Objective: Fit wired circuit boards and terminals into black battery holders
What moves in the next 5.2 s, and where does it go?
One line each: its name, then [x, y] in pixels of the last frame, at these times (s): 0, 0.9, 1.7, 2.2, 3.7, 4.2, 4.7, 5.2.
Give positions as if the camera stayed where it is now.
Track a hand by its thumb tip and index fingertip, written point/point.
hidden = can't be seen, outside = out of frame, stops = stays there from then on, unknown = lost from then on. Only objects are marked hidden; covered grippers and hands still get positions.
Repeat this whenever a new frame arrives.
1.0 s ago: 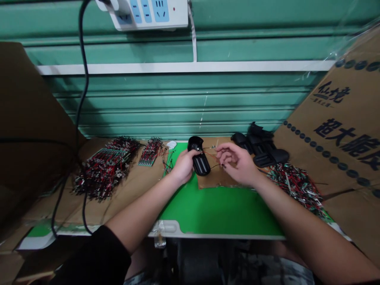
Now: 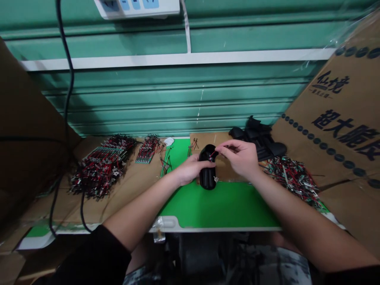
black battery holder: [207, 168] [207, 168] [208, 160] [213, 149] [212, 139] stops
small wired circuit board: [212, 158] [212, 163] [210, 161] [214, 148] [212, 138] hidden hidden hidden
small wired circuit board: [194, 146] [194, 146] [194, 146] [194, 146] [202, 146] [210, 149] [209, 151] [209, 152]
small wired circuit board: [195, 145] [195, 145] [195, 145] [195, 145] [203, 146] [211, 148] [211, 151] [211, 152]
left hand: [218, 165]/[214, 162] [210, 157]/[211, 159] [209, 154]/[210, 151] [197, 154]/[196, 149] [206, 148]/[200, 145] [214, 154]/[210, 150] [211, 156]/[208, 157] [210, 155]/[208, 156]
right hand: [215, 147]/[217, 148] [214, 151]/[211, 151] [204, 182]/[208, 155] [210, 165]/[212, 135] [213, 148]/[219, 135] [210, 151]/[211, 154] [211, 149]/[213, 151] [211, 152]/[214, 157]

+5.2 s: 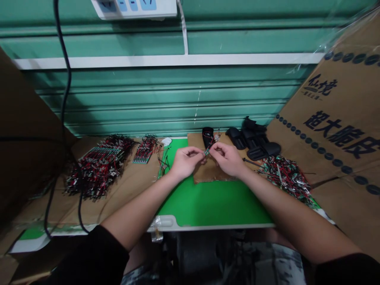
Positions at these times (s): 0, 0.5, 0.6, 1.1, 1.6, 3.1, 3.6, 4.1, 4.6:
black battery holder: [236, 138] [236, 138] [236, 138] [236, 138] [236, 138] [232, 135] [231, 135] [226, 134] [192, 148]
small wired circuit board: [206, 152] [207, 154] [208, 156] [200, 144] [205, 154] [203, 173] [203, 171] [200, 157] [201, 155]
small wired circuit board: [208, 152] [209, 154] [210, 156] [208, 162] [204, 192] [219, 199] stops
left hand: [207, 155]/[205, 156] [205, 158]/[205, 159] [205, 159]/[206, 160] [198, 148]/[198, 150] [203, 156]/[203, 158] [205, 183]/[203, 184] [206, 180]/[205, 181] [210, 160]/[207, 158] [197, 140]/[198, 144]
right hand: [209, 151]/[211, 156] [210, 155]/[212, 158] [210, 156]/[212, 159] [210, 166]/[212, 168] [224, 199]/[225, 200] [231, 144]/[232, 127] [234, 142]/[234, 125] [235, 136]/[233, 122] [211, 150]/[208, 143]

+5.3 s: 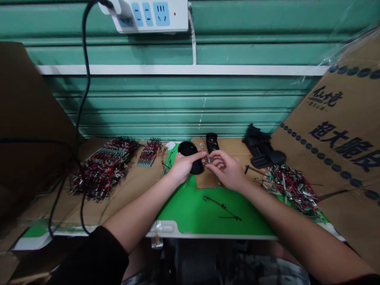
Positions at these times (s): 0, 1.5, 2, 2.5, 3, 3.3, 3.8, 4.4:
black battery holder: [191, 157] [193, 160] [194, 162] [197, 164] [194, 161] [195, 161] [194, 160] [200, 160]
left hand: [209, 153]/[202, 152] [207, 158]/[201, 157] [209, 156]/[204, 158] [213, 159]/[210, 160] [210, 157]/[204, 155] [209, 156]/[204, 155] [209, 158]/[204, 155] [203, 159]/[208, 156]
right hand: [207, 165]/[208, 159] [207, 167]/[206, 163] [207, 166]/[205, 163] [209, 162]/[213, 160] [210, 160]/[212, 158] [210, 160]/[214, 158] [211, 160]/[213, 154] [213, 159]/[209, 155]

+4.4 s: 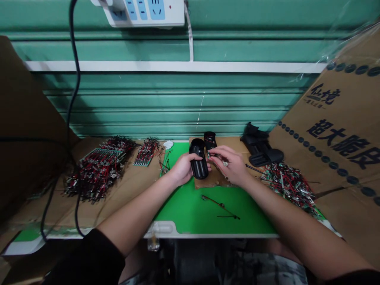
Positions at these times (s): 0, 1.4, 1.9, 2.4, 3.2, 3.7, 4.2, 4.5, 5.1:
black battery holder: [198, 159] [203, 165] [203, 164] [195, 156] [200, 163] [208, 176] [205, 176] [203, 169] [210, 161]
small wired circuit board: [211, 158] [209, 163] [208, 162] [199, 154] [207, 156] [212, 162] [208, 164] [206, 161] [209, 159]
left hand: [201, 159]/[206, 155] [211, 160]/[209, 154] [208, 158]/[206, 155] [198, 151]/[198, 151] [209, 164]/[206, 158] [216, 169]/[214, 166] [212, 164]/[212, 166] [207, 161]/[208, 159] [214, 171]/[205, 148]
right hand: [211, 158]/[207, 154] [206, 161]/[209, 166] [207, 160]/[208, 165] [203, 179]/[203, 168] [216, 153]/[215, 155] [214, 156]/[212, 157] [213, 157]/[213, 157] [209, 163]/[207, 159] [215, 155]/[210, 155]

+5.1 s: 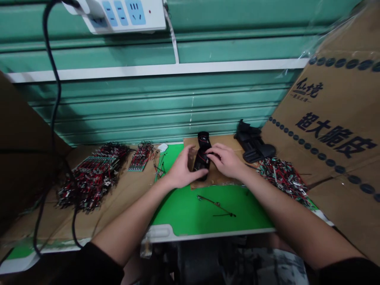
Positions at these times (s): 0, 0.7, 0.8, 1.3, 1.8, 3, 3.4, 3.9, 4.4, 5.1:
black battery holder: [202, 162] [196, 160] [195, 156] [193, 150] [194, 145] [186, 141] stops
black battery holder: [247, 130] [247, 130] [247, 130] [245, 131] [246, 129] [188, 160] stops
small wired circuit board: [203, 159] [195, 158] [193, 154] [191, 148] [192, 143] hidden hidden hidden hidden hidden
small wired circuit board: [216, 204] [216, 204] [216, 204] [216, 204] [216, 204] [216, 204] [203, 198] [202, 158] [203, 159] [200, 162]
left hand: [208, 172]/[198, 149] [203, 178]/[196, 148] [203, 172]/[193, 144] [199, 165]/[188, 143] [194, 158]/[190, 145] [187, 154]/[193, 154] [193, 155]/[193, 151] [202, 156]/[198, 151] [204, 158]/[197, 151] [201, 156]/[196, 149]
right hand: [208, 155]/[204, 155] [209, 157]/[202, 149] [212, 153]/[209, 142] [232, 140]/[239, 129] [233, 137]/[239, 127] [203, 210]/[202, 199] [196, 194]/[200, 195] [199, 161]/[203, 161] [205, 159]/[207, 162] [200, 162]/[202, 164]

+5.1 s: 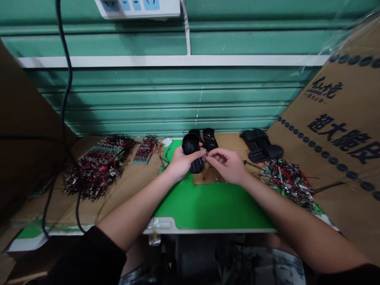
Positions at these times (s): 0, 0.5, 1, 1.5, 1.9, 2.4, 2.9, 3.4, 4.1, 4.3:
black battery holder: [193, 154] [194, 155] [189, 151] [192, 153] [193, 155] [197, 158] [201, 160] [201, 161] stops
small wired circuit board: [205, 158] [205, 160] [201, 150] [208, 152] [208, 153] [209, 155] [208, 156] [208, 157] stops
left hand: [208, 152]/[202, 145] [207, 155]/[204, 149] [200, 149]/[197, 145] [203, 152]/[201, 146] [206, 154]/[204, 147] [203, 158]/[208, 151] [205, 160]/[210, 159] [206, 156]/[206, 156] [208, 157]/[207, 151] [209, 158]/[208, 152]
right hand: [206, 158]/[207, 160] [213, 152]/[213, 155] [209, 157]/[210, 148] [213, 150]/[212, 150] [207, 156]/[209, 152] [209, 157]/[209, 153] [210, 159]/[207, 154] [209, 160]/[205, 155] [205, 157]/[209, 164] [204, 157]/[211, 164]

